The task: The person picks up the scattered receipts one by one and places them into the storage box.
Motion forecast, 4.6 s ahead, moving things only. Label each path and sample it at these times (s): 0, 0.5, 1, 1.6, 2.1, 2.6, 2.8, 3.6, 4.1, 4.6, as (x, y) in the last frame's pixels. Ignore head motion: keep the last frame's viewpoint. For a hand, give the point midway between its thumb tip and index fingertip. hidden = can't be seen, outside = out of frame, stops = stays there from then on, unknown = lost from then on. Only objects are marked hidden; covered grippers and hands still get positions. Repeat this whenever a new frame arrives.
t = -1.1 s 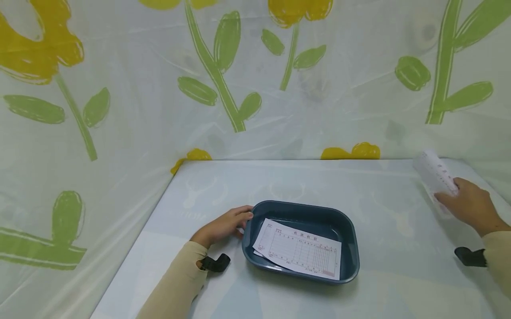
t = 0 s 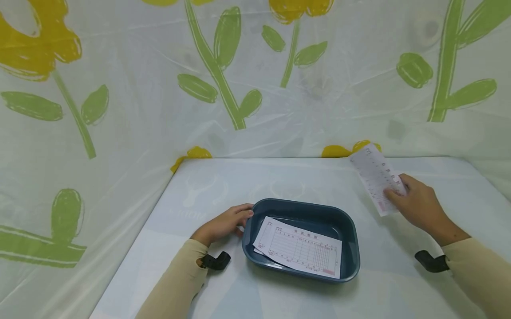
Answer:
white receipt with red print: (378, 180) (369, 178) (362, 178) (350, 182) (343, 186) (337, 193) (334, 197) (321, 208) (310, 220) (308, 234)
right hand: (387, 187) (376, 186) (371, 184) (363, 185) (355, 188) (348, 195) (345, 198) (332, 213) (327, 228) (325, 234)

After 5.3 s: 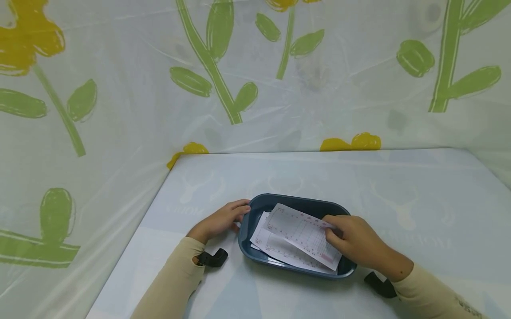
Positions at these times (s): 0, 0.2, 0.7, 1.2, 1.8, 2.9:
right hand: (323, 233) (323, 234) (322, 234) (321, 235) (320, 237) (311, 234)

